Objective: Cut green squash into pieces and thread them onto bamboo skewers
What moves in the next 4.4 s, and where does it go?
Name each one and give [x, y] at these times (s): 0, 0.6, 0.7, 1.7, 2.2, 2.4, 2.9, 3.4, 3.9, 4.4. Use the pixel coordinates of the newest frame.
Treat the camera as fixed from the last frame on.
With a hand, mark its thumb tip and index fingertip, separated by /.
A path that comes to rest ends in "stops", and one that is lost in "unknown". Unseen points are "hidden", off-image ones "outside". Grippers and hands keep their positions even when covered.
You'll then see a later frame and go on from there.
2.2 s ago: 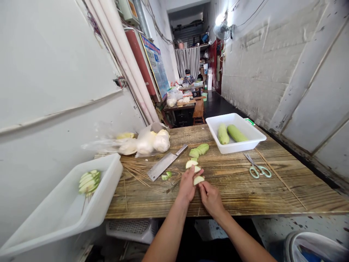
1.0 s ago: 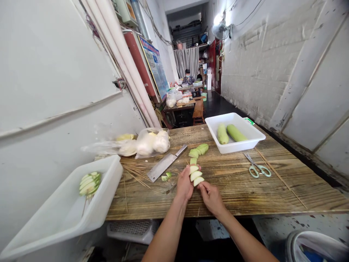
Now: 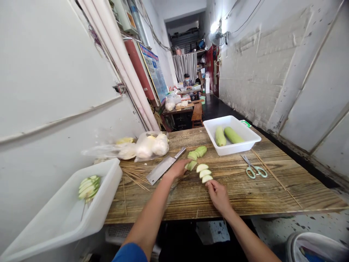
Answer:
bamboo skewer with squash slices: [205, 173] [196, 181] [194, 182] [194, 181] stops
right hand: [209, 183]/[205, 187] [202, 189]/[200, 194] [201, 190]/[200, 196] [201, 189]/[200, 196] [200, 190]/[199, 196] [200, 190]/[198, 196] [200, 188]/[197, 193] [200, 188]/[197, 192] [198, 190]/[196, 195] [199, 190]/[196, 195]

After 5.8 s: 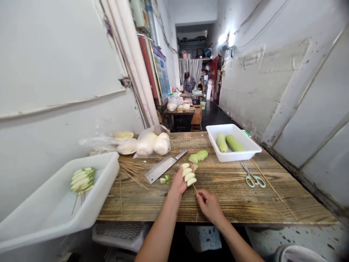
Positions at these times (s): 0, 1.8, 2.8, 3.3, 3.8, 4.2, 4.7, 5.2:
bamboo skewer with squash slices: [190, 177] [79, 180] stops
thin bamboo skewer: hidden hidden [264, 174] [268, 185] [231, 187] [222, 179] [200, 186] [195, 192]
half-moon squash slice: hidden [185, 170] [200, 168] [190, 167] [191, 167] [186, 166] [182, 169] [181, 168]
left hand: [182, 164]/[189, 164] [178, 203]/[180, 195] [194, 173]/[196, 165] [185, 169]/[188, 167] [189, 168]/[185, 167] [183, 165]/[184, 164] [182, 166]/[183, 163] [179, 164]/[182, 162]
right hand: [199, 194]/[196, 197] [167, 180]/[166, 183] [272, 188]/[272, 189] [276, 188]/[280, 195] [248, 201]/[249, 205] [231, 185]/[229, 186] [206, 199]/[200, 190] [201, 202]/[195, 194]

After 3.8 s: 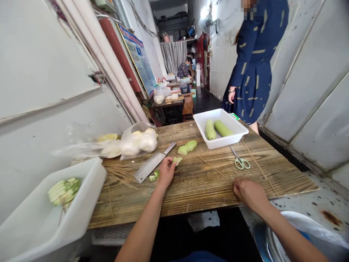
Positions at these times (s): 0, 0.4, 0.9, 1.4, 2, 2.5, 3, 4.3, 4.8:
thin bamboo skewer: [221, 173] [211, 166] [188, 178] [183, 184] [184, 183] [184, 183] [185, 185] [183, 186] [182, 186]
half-moon squash slice: [175, 161] [170, 161] [166, 164] stops
left hand: [176, 161]/[173, 161] [170, 159]/[171, 158] [169, 160]/[170, 157] [166, 159]/[169, 156] [166, 159]/[170, 156] [166, 158]/[170, 156] [166, 158]/[171, 157] [169, 158]/[174, 158] [169, 158]/[173, 156]
right hand: [237, 184]/[238, 187] [220, 171]/[219, 172] [194, 190]/[188, 181] [189, 193]/[184, 186] [190, 193]/[185, 187] [190, 194]/[185, 186] [191, 194]/[185, 187] [180, 182]/[177, 183] [179, 180]/[174, 182]

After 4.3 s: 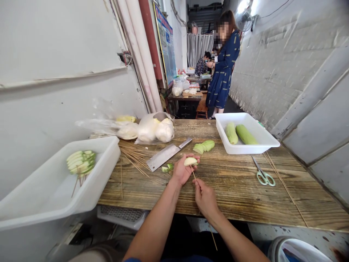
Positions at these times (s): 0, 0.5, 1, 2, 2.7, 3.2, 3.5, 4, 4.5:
right hand: [197, 183]/[191, 182] [196, 181]/[189, 181] [195, 178]/[189, 177] [194, 177]/[187, 176] [194, 177]/[188, 175] [195, 176]/[188, 172] [195, 174]/[188, 171] [195, 170]/[190, 175] [194, 171]/[190, 172]

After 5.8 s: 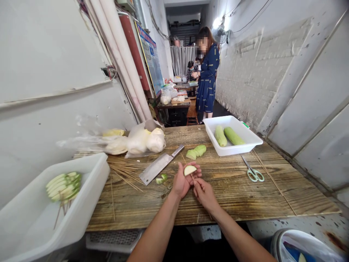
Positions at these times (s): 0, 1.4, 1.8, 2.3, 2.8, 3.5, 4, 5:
thin bamboo skewer: [198, 189] [211, 185] [210, 184] [206, 178] [201, 190] [201, 194] stops
half-moon squash slice: [190, 170] [207, 173] [206, 175] [202, 169] [196, 181] [196, 185] stops
half-moon squash slice: hidden [189, 166] [184, 165] [187, 163] [182, 166] [182, 167] [183, 169] [184, 170]
left hand: [181, 162]/[195, 163] [190, 167]/[188, 161] [186, 160]/[186, 157] [186, 162]/[185, 157] [183, 162]/[182, 156] [182, 163]/[183, 157] [184, 165]/[186, 158] [184, 163]/[189, 161]
right hand: [194, 181]/[192, 186] [211, 184]/[207, 188] [210, 186]/[206, 191] [207, 180]/[202, 181] [201, 192]/[197, 193] [202, 196]/[197, 197] stops

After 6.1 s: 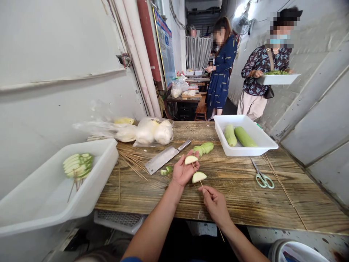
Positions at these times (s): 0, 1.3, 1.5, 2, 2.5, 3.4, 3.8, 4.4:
thin bamboo skewer: [203, 187] [203, 190] [203, 190] [203, 188] [202, 186] [202, 182] [202, 182] [208, 177]
half-moon squash slice: [199, 177] [200, 179] [200, 180] [201, 179] [200, 177] [200, 173] [200, 173] [207, 169]
half-moon squash slice: [191, 159] [194, 163] [193, 163] [194, 163] [196, 164] [196, 164] [197, 164] [205, 160]
left hand: [186, 155]/[192, 150] [194, 159]/[198, 158] [188, 155]/[198, 158] [191, 156]/[200, 159] [193, 157]/[202, 160] [192, 156]/[202, 159] [195, 158]/[203, 161] [202, 163]/[205, 160]
right hand: [203, 190]/[197, 191] [204, 192]/[197, 190] [203, 192]/[197, 189] [204, 191]/[198, 187] [203, 189]/[197, 184] [202, 185]/[196, 181] [202, 184]/[196, 180] [208, 181]/[202, 176]

